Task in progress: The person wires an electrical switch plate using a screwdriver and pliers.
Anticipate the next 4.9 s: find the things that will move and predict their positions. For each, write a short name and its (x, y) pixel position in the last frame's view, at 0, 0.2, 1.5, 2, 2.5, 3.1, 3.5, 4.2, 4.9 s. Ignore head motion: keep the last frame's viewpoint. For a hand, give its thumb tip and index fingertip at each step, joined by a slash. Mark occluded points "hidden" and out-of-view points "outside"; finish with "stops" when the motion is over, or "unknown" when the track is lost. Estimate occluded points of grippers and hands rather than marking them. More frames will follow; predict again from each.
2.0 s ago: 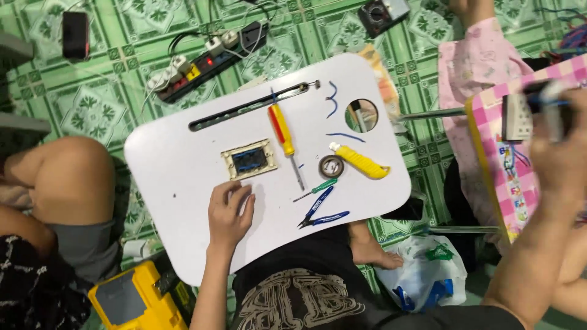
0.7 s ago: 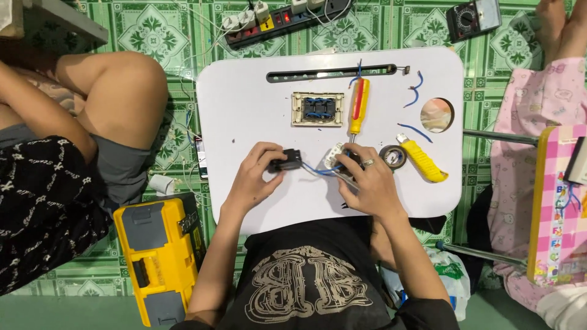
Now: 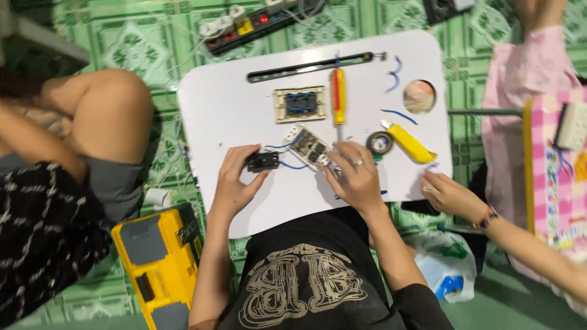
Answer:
white lap table: (314, 128) (314, 128) (317, 141) (322, 145) (324, 151) (326, 179) (337, 182) (326, 198) (330, 195)
black circuit breaker: (262, 161) (266, 161) (282, 214) stops
white socket with blue leads: (309, 148) (338, 216) stops
left hand: (267, 170)/(259, 146) (271, 169)/(261, 146) (213, 162)/(192, 144) (213, 171)/(199, 152) (212, 173)/(201, 153) (208, 207)/(198, 187) (217, 199)/(206, 176) (218, 208)/(197, 190) (278, 231)/(264, 198)
right hand: (324, 164)/(327, 153) (338, 183)/(336, 183) (468, 155)/(444, 148) (470, 159)/(448, 154) (471, 165)/(447, 158) (463, 198)/(444, 203) (464, 205)/(451, 191) (460, 209)/(445, 200) (413, 219)/(404, 215)

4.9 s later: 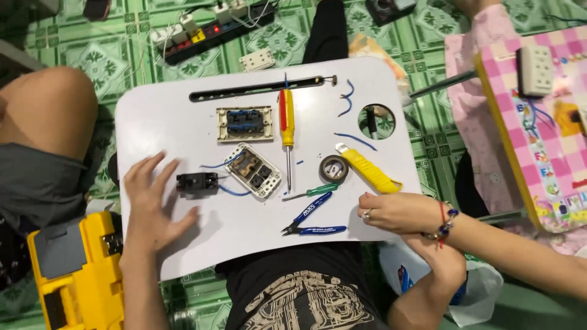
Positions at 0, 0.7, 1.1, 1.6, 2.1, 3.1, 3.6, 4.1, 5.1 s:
bunch of curved blue wires: hidden hidden (392, 195) (393, 193) (388, 191) (380, 237) (392, 230) (394, 224) (388, 221)
left hand: (200, 208)/(180, 162) (294, 197)/(299, 187) (346, 191)/(350, 192) (360, 195)/(357, 195) (350, 199)/(349, 198) (347, 203)/(348, 203) (337, 199)/(339, 202) (342, 204)/(349, 204) (345, 170)/(350, 169)
right hand: (382, 203)/(372, 203) (373, 199)/(365, 196) (384, 212)/(405, 188) (387, 213)/(393, 199) (388, 205)/(391, 201) (363, 170)/(373, 173) (387, 225)/(391, 225) (385, 238)/(388, 243) (384, 232)/(385, 237)

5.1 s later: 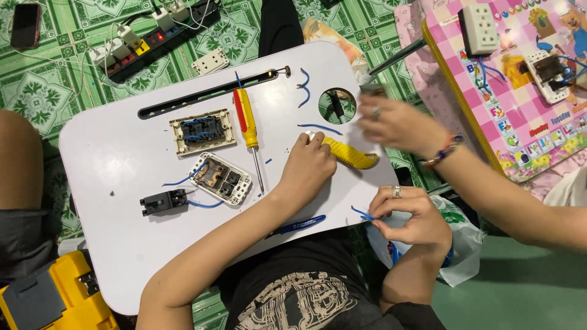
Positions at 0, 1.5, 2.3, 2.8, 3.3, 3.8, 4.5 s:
white lap table: (229, 172) (229, 172) (259, 169) (261, 167) (249, 157) (259, 153) (283, 180)
bunch of curved blue wires: (364, 215) (365, 212) (288, 177) (292, 193) stops
left hand: (322, 162)/(326, 160) (298, 166)/(303, 162) (93, 251)/(91, 239) (104, 230)/(108, 211) (70, 223)/(72, 202) (71, 232)/(74, 207) (118, 258)/(117, 237)
right hand: (369, 218)/(371, 224) (372, 217)/(372, 223) (299, 198)/(296, 173) (389, 123)/(378, 121) (374, 120)/(366, 110) (398, 113)/(400, 99) (402, 141)/(391, 132)

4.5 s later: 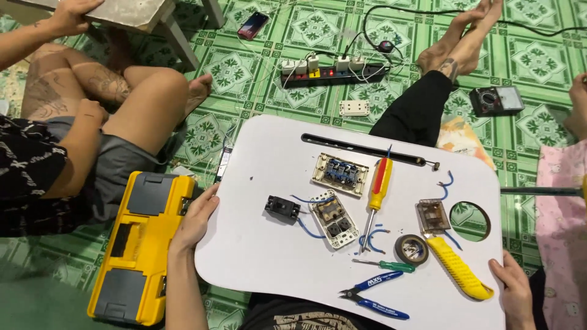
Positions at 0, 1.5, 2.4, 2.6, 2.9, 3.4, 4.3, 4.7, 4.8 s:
white lap table: (356, 225) (353, 222) (351, 219) (351, 219) (351, 219) (343, 221) (354, 223) (354, 217) (351, 214)
left hand: (217, 197)/(220, 183) (258, 121)/(271, 120) (262, 119)/(273, 120) (265, 119)/(274, 121) (266, 121)/(274, 121) (255, 131)/(242, 118) (257, 129)/(249, 116) stops
right hand: (493, 263)/(485, 249) (445, 173)/(451, 159) (444, 173)/(455, 160) (443, 172)/(454, 160) (441, 173)/(454, 159) (436, 172)/(444, 158) (438, 156)/(445, 164) (442, 158)/(447, 158) (439, 160)/(446, 165)

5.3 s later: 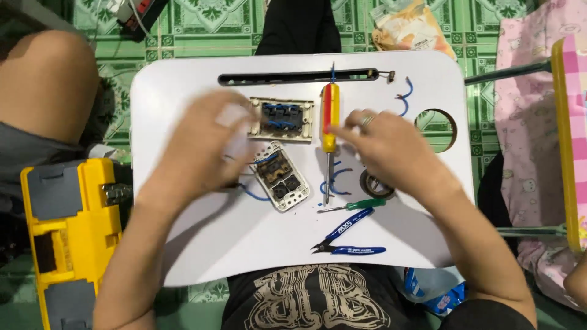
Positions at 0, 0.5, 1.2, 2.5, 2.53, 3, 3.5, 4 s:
black circuit breaker: (225, 183) hidden hidden (239, 171) (241, 172) (239, 172) (237, 172) (236, 178)
white socket with blue leads: (280, 176) (283, 184) (286, 184) (300, 163) (300, 163) (300, 163) (300, 163) (279, 159)
yellow and red screwdriver: (329, 133) (331, 136) (355, 152) (353, 127) (353, 128) (349, 129) (325, 142) (340, 142)
left hand: (258, 151)/(252, 120) (260, 184)/(288, 159) (267, 186)/(297, 158) (247, 184)/(247, 164) (251, 186)/(250, 164) (244, 189)/(247, 161) (234, 188)/(249, 153) (229, 192)/(253, 165)
right hand: (350, 141)/(331, 124) (336, 152)/(324, 149) (358, 144)/(346, 141) (358, 135)/(359, 120) (359, 135)/(359, 120) (349, 138)/(355, 124) (330, 150)/(328, 130) (279, 183)/(269, 179)

